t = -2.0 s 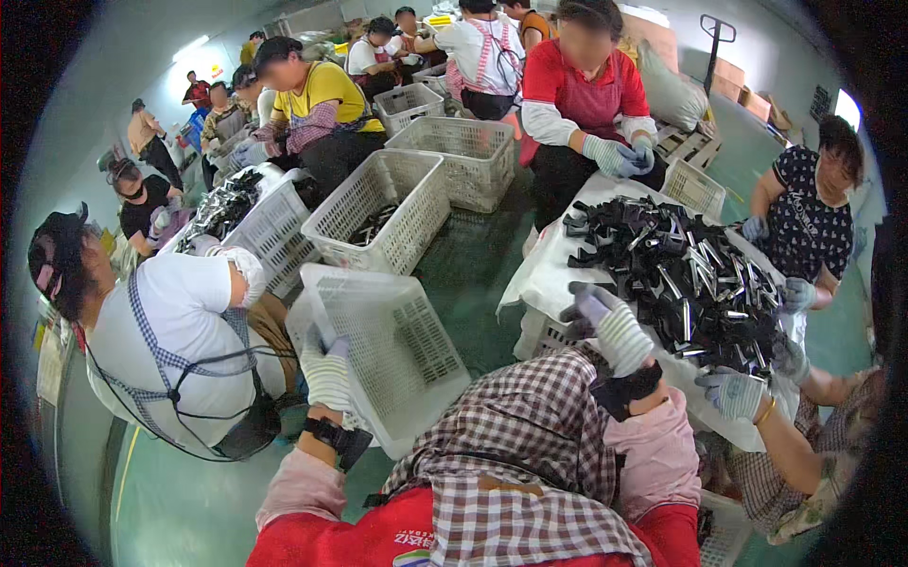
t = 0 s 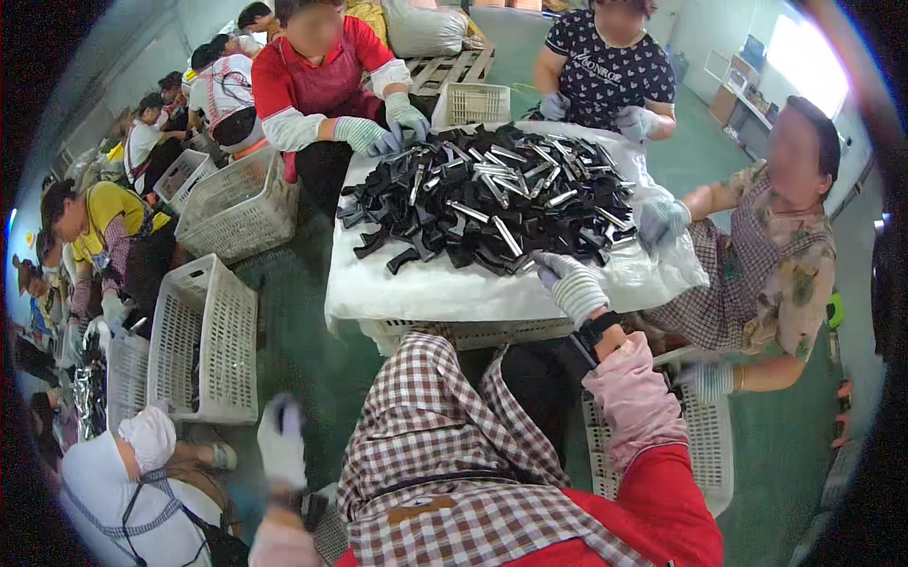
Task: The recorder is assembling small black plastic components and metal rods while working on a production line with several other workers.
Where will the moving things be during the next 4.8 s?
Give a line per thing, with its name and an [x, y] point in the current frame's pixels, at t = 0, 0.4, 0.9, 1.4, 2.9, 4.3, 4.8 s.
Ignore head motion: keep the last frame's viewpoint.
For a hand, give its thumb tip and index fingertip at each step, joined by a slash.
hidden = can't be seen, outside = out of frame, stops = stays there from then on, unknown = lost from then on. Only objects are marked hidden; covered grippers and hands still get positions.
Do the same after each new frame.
black plastic component: hidden hidden [392, 262] [436, 268] [472, 296] hidden hidden
silver metal rod: hidden hidden [544, 261] [562, 242] [474, 312] hidden hidden
left hand: [294, 408]/[289, 400] [409, 264]/[397, 251] [392, 269]/[387, 254] [434, 248]/[441, 257] [466, 285]/[479, 296] [427, 244]/[425, 237] [460, 280]/[447, 252]
right hand: [539, 268]/[538, 258] [518, 272]/[533, 261] [545, 265]/[547, 251] [553, 251]/[563, 245] [473, 327]/[482, 331] [659, 412]/[664, 409] [647, 355]/[649, 347]

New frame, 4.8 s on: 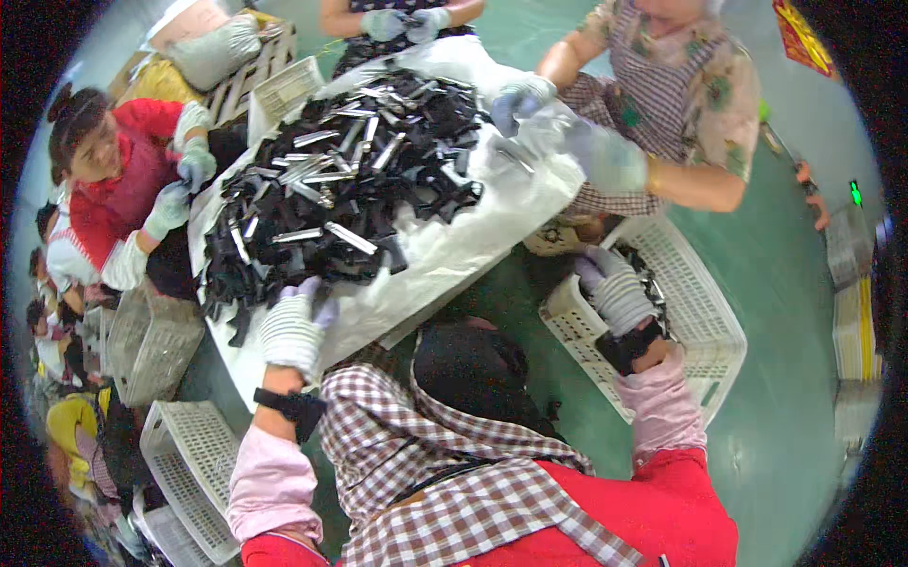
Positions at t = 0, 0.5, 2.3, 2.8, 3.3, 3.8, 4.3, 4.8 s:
black plastic component: hidden hidden [317, 363] [323, 376] [330, 367] [336, 360] [355, 376] [322, 381]
silver metal rod: [350, 238] [351, 236] [329, 368] [329, 377] [333, 378] [337, 379] [334, 387] [331, 395]
left hand: [335, 305]/[309, 281] [314, 311]/[296, 305] [271, 343]/[322, 351] [271, 340]/[320, 360] [335, 344]/[360, 371] [306, 343]/[344, 358] [324, 357]/[364, 376] [286, 377]/[334, 374]
right hand: [580, 263]/[579, 251] [361, 248]/[364, 230] [353, 389]/[354, 361] [348, 396]/[351, 369] [358, 405]/[377, 394] [340, 389]/[362, 379] [361, 414]/[375, 399] [345, 393]/[359, 389]

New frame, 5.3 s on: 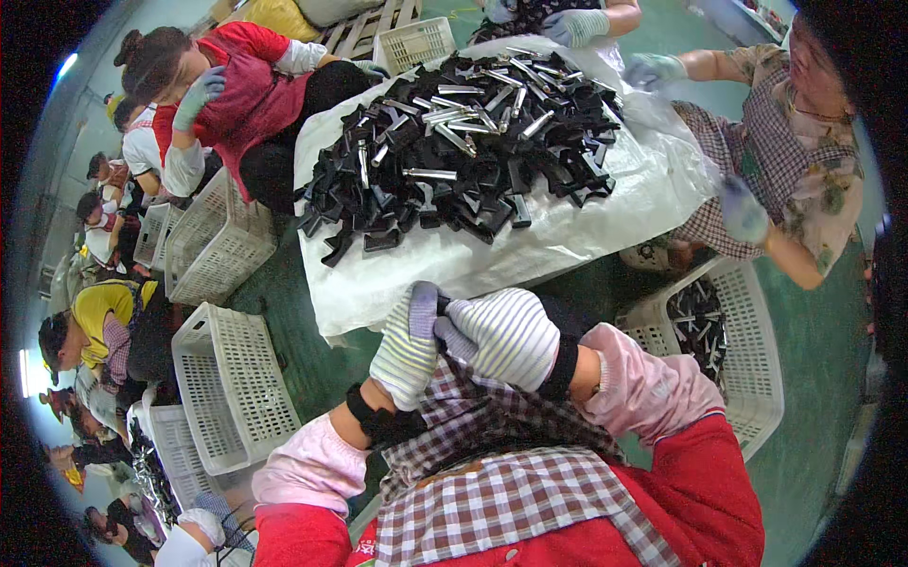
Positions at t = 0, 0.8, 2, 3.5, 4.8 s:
black plastic component: hidden hidden [371, 240] hidden [436, 320]
silver metal rod: [430, 174] [430, 174] [417, 171] hidden [454, 339]
left hand: [421, 277]/[450, 300] [387, 238]/[421, 250] [396, 265]/[378, 237] [445, 296]/[453, 294] [419, 301]/[441, 304]
right hand: [438, 327]/[461, 321] [695, 312]/[700, 311] [435, 164]/[438, 167] [456, 347]/[475, 332] [452, 341]/[461, 334]

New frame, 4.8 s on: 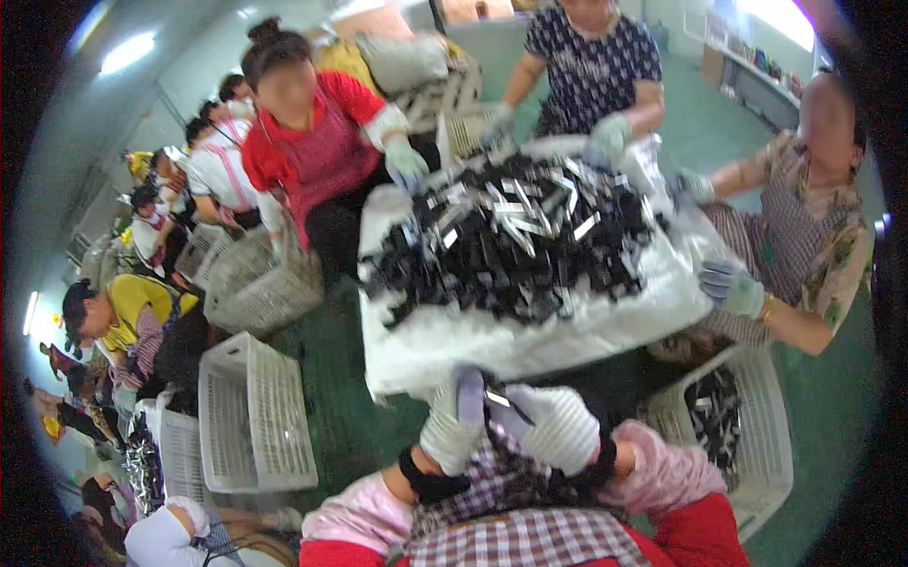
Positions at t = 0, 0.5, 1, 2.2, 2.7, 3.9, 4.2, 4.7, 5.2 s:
black plastic component: hidden hidden hidden [361, 330] [423, 326] [479, 373] [472, 378] [474, 394] [480, 390]
silver metal rod: hidden hidden hidden hidden hidden [504, 370] [502, 385] [491, 391] [484, 397]
left hand: [476, 371]/[492, 377] [494, 380]/[495, 376] [535, 362]/[531, 341] [387, 325]/[371, 322] [427, 339]/[415, 310] [464, 341]/[492, 350] [451, 344]/[481, 361] [445, 359]/[479, 378] [464, 361]/[485, 382]
right hand: [500, 407]/[506, 403] [498, 419]/[517, 412] [574, 365]/[573, 349] [692, 385]/[694, 380] [543, 264]/[542, 247] [492, 374]/[489, 354] [495, 394]/[489, 372] [501, 405]/[499, 385] [492, 414]/[501, 394]

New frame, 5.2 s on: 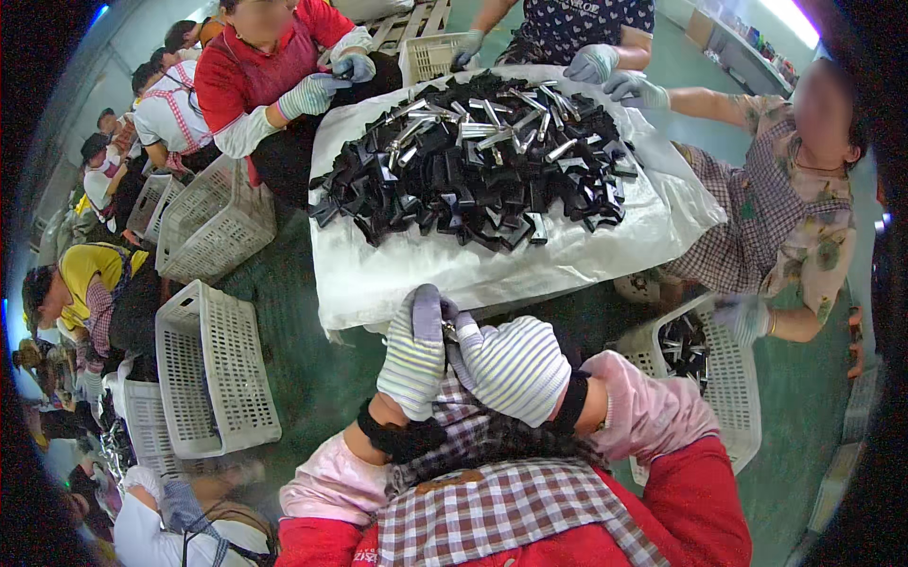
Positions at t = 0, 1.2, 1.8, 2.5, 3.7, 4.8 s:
black plastic component: [447, 323] [525, 307] [534, 360] hidden hidden hidden
silver metal rod: [451, 330] [547, 318] [540, 370] hidden hidden hidden
left hand: [427, 288]/[452, 313] [443, 290]/[467, 305] [547, 320]/[537, 341] [523, 288]/[532, 307] [382, 254]/[386, 242] [388, 246]/[378, 243]
right hand: [461, 351]/[471, 327] [561, 334]/[562, 320] [541, 393]/[550, 388] [609, 336]/[606, 328] [432, 186]/[415, 162] [465, 270]/[456, 254]

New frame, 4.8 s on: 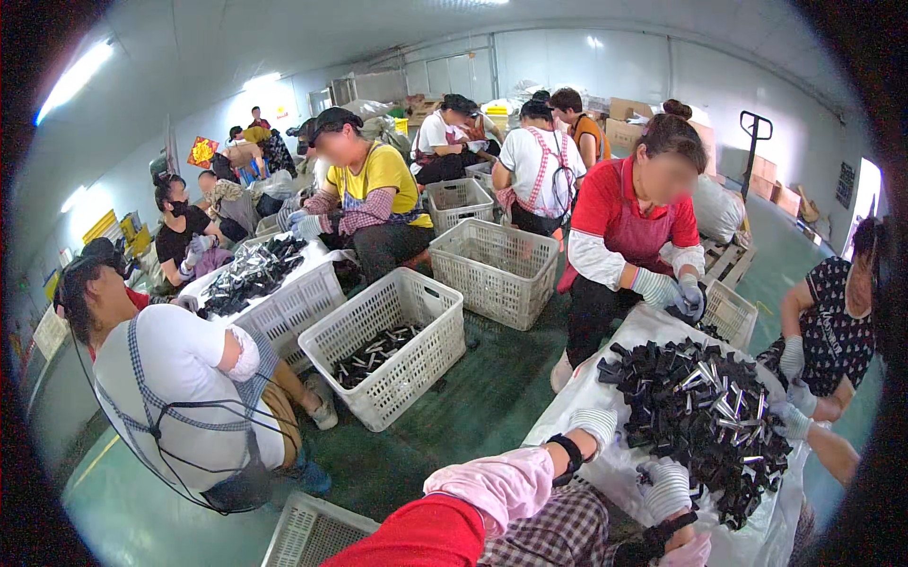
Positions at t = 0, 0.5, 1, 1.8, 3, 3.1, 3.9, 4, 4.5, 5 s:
black plastic component: hidden hidden [608, 480] [602, 517] hidden hidden hidden hidden hidden hidden
silver metal rod: hidden hidden [625, 482] [604, 521] hidden hidden hidden hidden hidden hidden
black plastic component: hidden hidden hidden hidden hidden hidden [615, 443] [620, 443] [628, 444] [624, 486]
silver metal rod: hidden hidden hidden hidden hidden hidden [725, 408] [722, 403] [716, 430] [641, 481]
left hand: [612, 427]/[607, 418] [611, 403]/[608, 398] [616, 445]/[619, 469] [621, 492]/[615, 510] [627, 428]/[623, 429] [627, 426]/[625, 424] [607, 443]/[618, 430] [608, 443]/[620, 433] [647, 420]/[646, 425] [629, 445]/[639, 463]
right hand: [639, 484]/[643, 471] [663, 458]/[673, 442] [620, 494]/[629, 484] [597, 531]/[615, 522] outside outside [719, 442]/[722, 429] [722, 423]/[721, 416] [720, 438]/[724, 432] [644, 502]/[655, 474]

